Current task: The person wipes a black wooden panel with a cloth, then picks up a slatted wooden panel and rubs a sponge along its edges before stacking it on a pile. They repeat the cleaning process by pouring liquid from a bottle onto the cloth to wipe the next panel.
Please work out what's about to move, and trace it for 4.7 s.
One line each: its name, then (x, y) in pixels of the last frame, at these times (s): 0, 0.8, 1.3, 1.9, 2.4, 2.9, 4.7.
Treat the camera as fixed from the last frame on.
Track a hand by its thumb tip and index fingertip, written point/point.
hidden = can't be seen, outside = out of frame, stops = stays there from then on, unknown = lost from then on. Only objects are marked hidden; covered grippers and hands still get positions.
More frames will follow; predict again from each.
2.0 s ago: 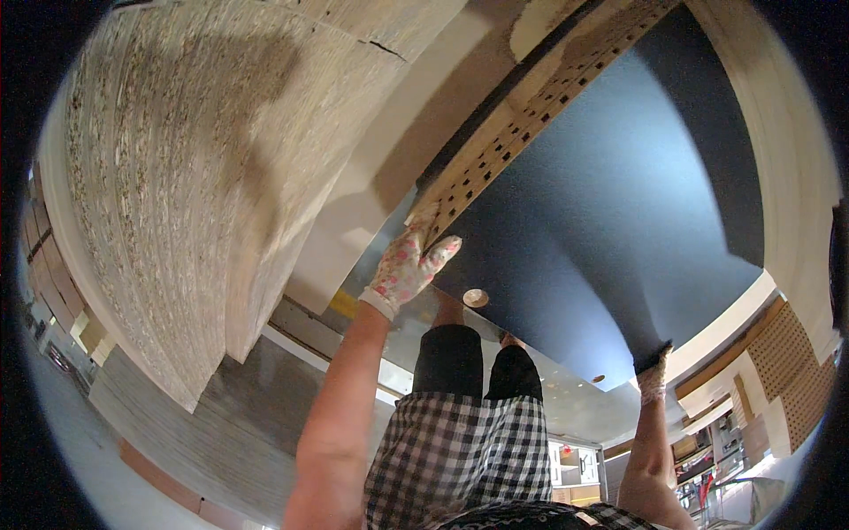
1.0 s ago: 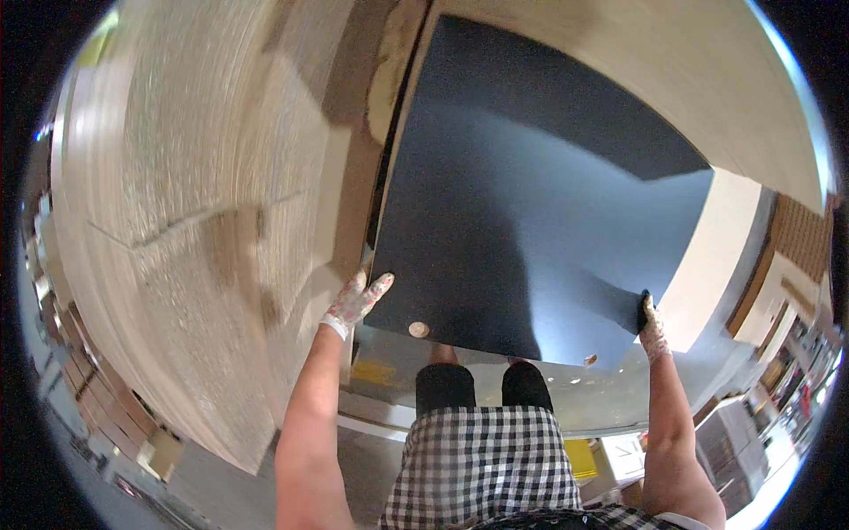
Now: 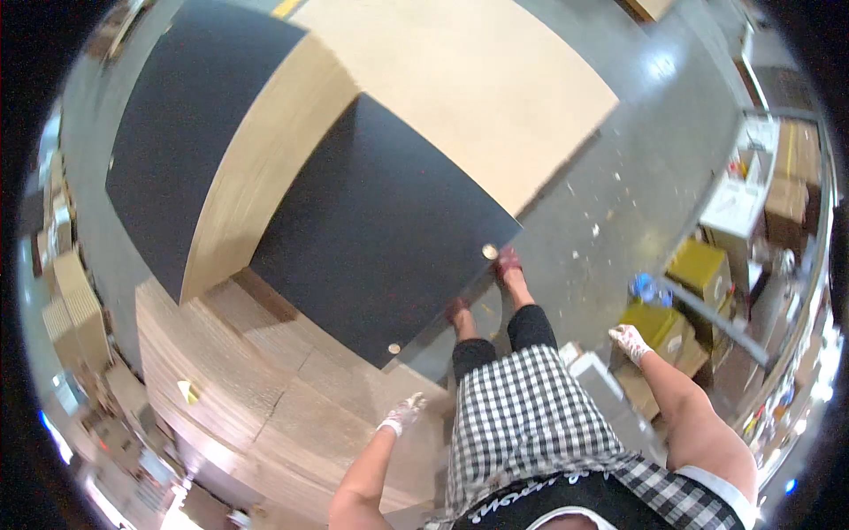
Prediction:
black wooden panel: (371, 232) (367, 244) (382, 238) (390, 233) (400, 225) (411, 218) (436, 125)
left hand: (420, 400)/(417, 391) (401, 326)/(422, 323) (406, 317)/(422, 305) (391, 325)/(413, 310) (385, 327)/(408, 310) (385, 329)/(406, 309) (537, 207)/(544, 199)
right hand: (606, 330)/(608, 329) (475, 241)/(488, 247) (477, 241)/(492, 242) (474, 238)/(500, 228) (485, 234)/(494, 226) (488, 229)/(492, 222) (692, 241)/(680, 237)

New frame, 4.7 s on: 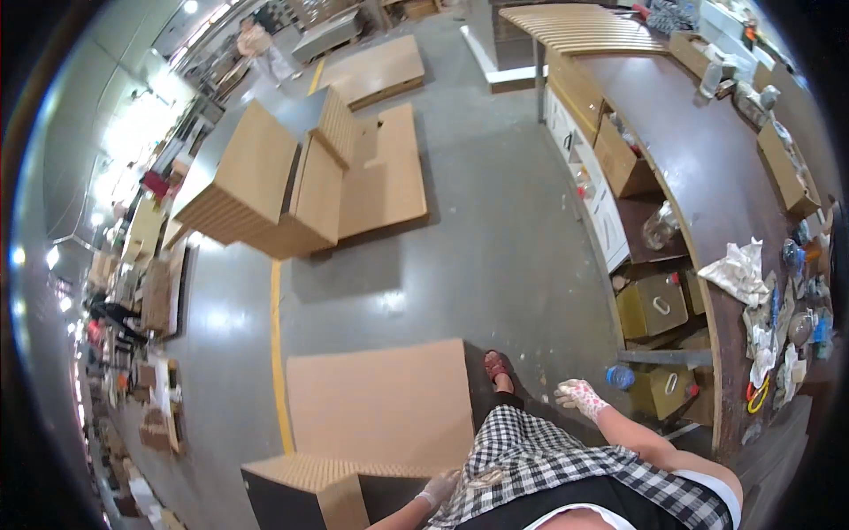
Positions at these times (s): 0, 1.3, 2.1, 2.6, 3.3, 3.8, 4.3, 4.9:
left hand: (453, 483)/(458, 471) (469, 100)/(473, 106) (512, 47)/(505, 50) (495, 91)/(498, 93) (424, 132)/(420, 140) (403, 198)/(402, 200) (304, 236)/(305, 239) (215, 233)/(209, 228)
right hand: (561, 387)/(557, 387) (517, 69)/(517, 70) (591, 77)/(598, 68) (520, 40)/(518, 41) (409, 78)/(405, 83) (358, 141)/(356, 149) (300, 186)/(303, 192) (254, 218)/(257, 221)

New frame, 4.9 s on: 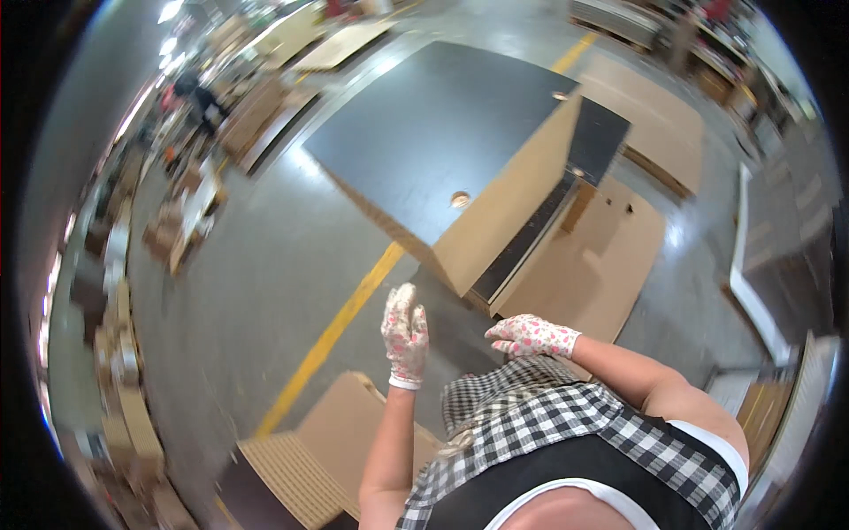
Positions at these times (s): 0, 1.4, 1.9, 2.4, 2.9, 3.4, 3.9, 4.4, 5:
pale yellow sponge block: hidden hidden hidden hidden hidden hidden outside (696, 492) (660, 374)
white cloth: hidden hidden hidden hidden hidden outside outside (657, 511) (612, 432)
left hand: (421, 309)/(414, 289) (649, 483)/(650, 488) outside unknown
right hand: (499, 346)/(494, 335) (667, 507)/(666, 498) outside unknown

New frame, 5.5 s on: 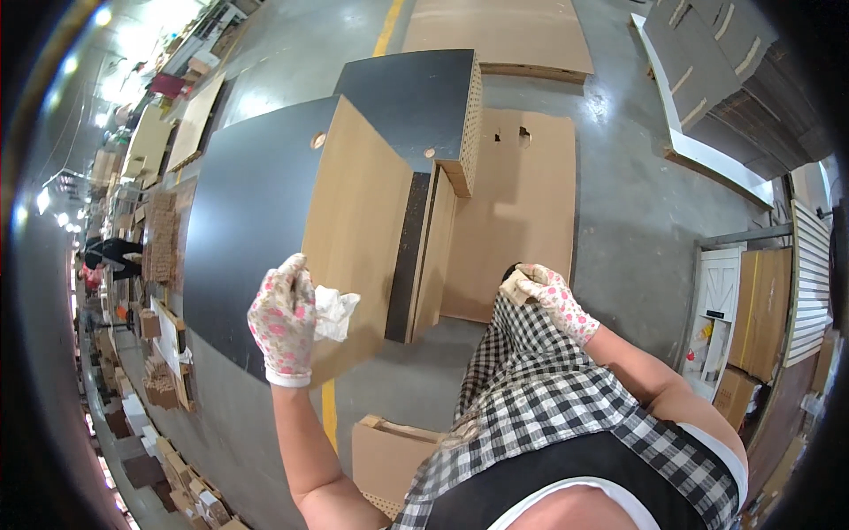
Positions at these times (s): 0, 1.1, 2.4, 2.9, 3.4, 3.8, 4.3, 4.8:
pale yellow sponge block: (517, 286) (414, 173) (382, 123) (398, 163) (434, 180) (428, 188) (422, 157) (361, 130)
white cloth: (332, 313) (369, 212) (368, 208) (369, 222) (369, 228) (371, 227) (368, 220) (363, 212)
left hand: (300, 277)/(299, 260) (337, 206)/(298, 181) (343, 214)/(302, 182) (331, 209)/(289, 184) (333, 208)/(289, 183) (332, 207)/(288, 180) (330, 205)/(288, 177) (336, 207)/(298, 181)
right hand: (517, 281)/(514, 270) (412, 181)/(419, 179) (381, 148)/(392, 120) (399, 175)/(406, 165) (432, 187)/(442, 187) (427, 193)/(433, 195) (413, 170)/(423, 166) (360, 142)/(371, 131)

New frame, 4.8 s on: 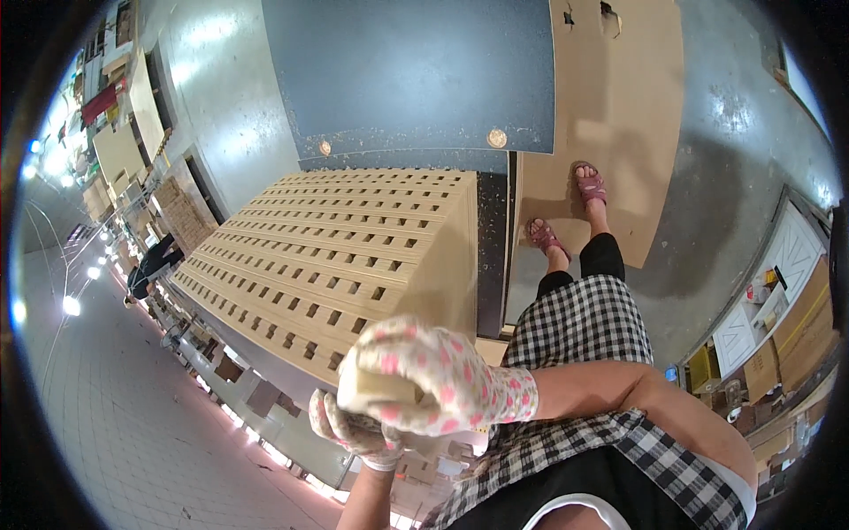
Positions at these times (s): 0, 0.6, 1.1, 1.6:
pale yellow sponge block: (374, 387) (396, 425) (319, 467) (273, 382)
white cloth: (431, 444) (402, 448) (409, 423) (440, 224)
left hand: (393, 419)/(326, 399) (365, 457)/(310, 416) (331, 511)/(271, 436) (287, 405)/(255, 377)
right hand: (381, 380)/(380, 325) (406, 447)/(374, 429) (427, 426)/(394, 375) (433, 241)/(424, 218)

